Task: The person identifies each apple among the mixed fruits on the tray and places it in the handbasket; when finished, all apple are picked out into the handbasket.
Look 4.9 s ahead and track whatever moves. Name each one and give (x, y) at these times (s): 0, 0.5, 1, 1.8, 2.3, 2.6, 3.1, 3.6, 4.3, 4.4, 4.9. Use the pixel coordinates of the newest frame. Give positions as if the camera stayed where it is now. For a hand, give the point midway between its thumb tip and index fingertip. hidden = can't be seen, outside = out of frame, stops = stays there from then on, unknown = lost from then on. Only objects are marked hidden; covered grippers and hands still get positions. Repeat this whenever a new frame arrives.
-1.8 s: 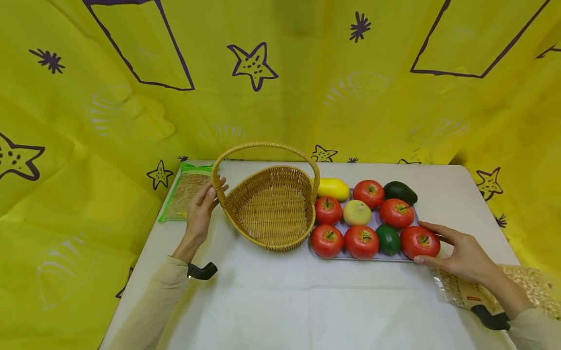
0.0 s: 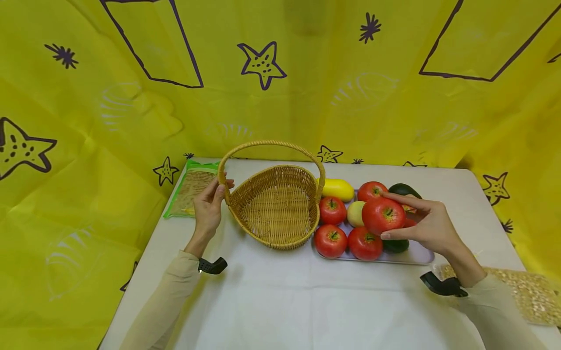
red apple: (384, 216) (344, 210) (305, 207) (272, 196) (268, 188) (267, 187) (263, 186) (262, 187) (263, 193) stops
right hand: (390, 214) (349, 209) (309, 205) (272, 196) (269, 188) (268, 186) (264, 186) (264, 187) (264, 194) stops

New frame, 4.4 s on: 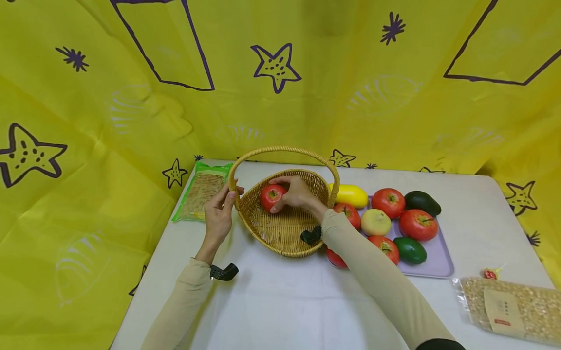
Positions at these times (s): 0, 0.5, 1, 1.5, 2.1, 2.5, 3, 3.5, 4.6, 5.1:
right hand: (274, 199) (274, 199) (273, 199) (283, 201) (339, 224) (386, 213) (431, 213) (435, 222) (427, 225) (432, 220)

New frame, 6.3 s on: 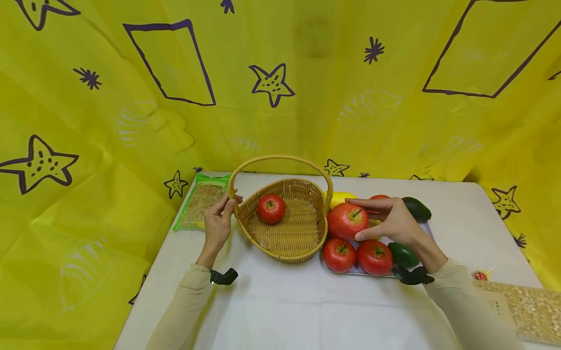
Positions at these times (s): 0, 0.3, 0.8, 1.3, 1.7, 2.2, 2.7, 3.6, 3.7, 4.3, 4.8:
red apple: (348, 221) (336, 222) (314, 224) (296, 219) (287, 213) (285, 203) (289, 192) (292, 193) stops
right hand: (358, 218) (345, 220) (322, 221) (302, 216) (291, 211) (286, 201) (291, 188) (294, 190) stops

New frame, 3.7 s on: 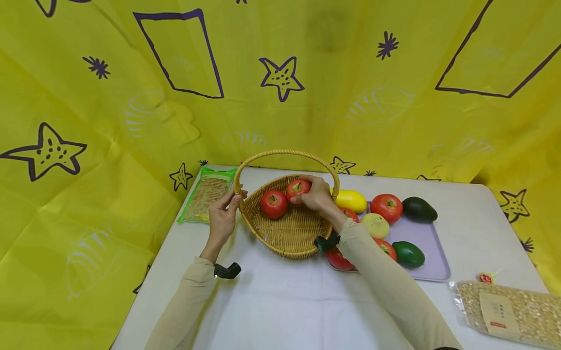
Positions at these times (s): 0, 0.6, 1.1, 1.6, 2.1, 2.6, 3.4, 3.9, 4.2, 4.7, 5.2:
red apple: (387, 249) (387, 249) (387, 249) (387, 249) (387, 249) (387, 249) (387, 249) (391, 266) (394, 268) (402, 273) (390, 266)
right hand: (300, 189) (300, 190) (299, 191) (301, 197) (340, 223) (380, 239) (380, 259) (377, 260) (377, 260) (380, 258) (371, 248)

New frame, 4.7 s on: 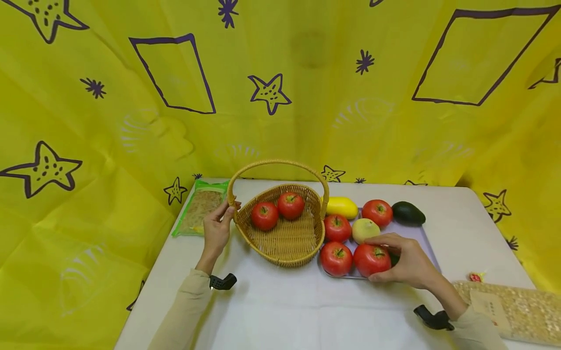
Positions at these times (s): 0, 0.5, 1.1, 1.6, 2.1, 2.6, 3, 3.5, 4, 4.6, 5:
red apple: (373, 260) (359, 251) (334, 234) (311, 230) (289, 231) (278, 234) (269, 236) (267, 235) (269, 238) (272, 241) (274, 242)
right hand: (371, 261) (362, 251) (339, 234) (314, 230) (290, 232) (278, 235) (268, 238) (267, 237) (270, 238) (274, 243) (274, 244)

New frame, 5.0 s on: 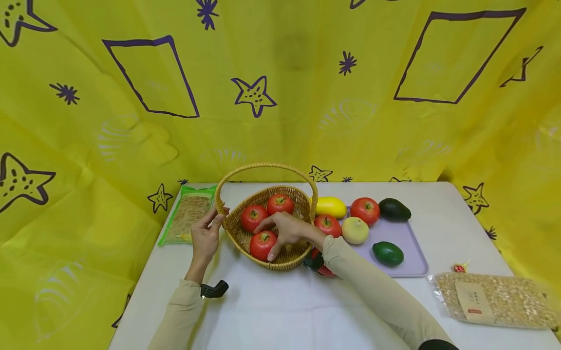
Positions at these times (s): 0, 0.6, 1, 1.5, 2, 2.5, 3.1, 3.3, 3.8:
red apple: (323, 266) (323, 266) (323, 266) (323, 266) (323, 266) (332, 262) (334, 262) (335, 262) (337, 258)
right hand: (265, 248) (267, 247) (268, 245) (295, 245) (326, 252) (328, 261) (331, 261) (332, 261) (341, 254)

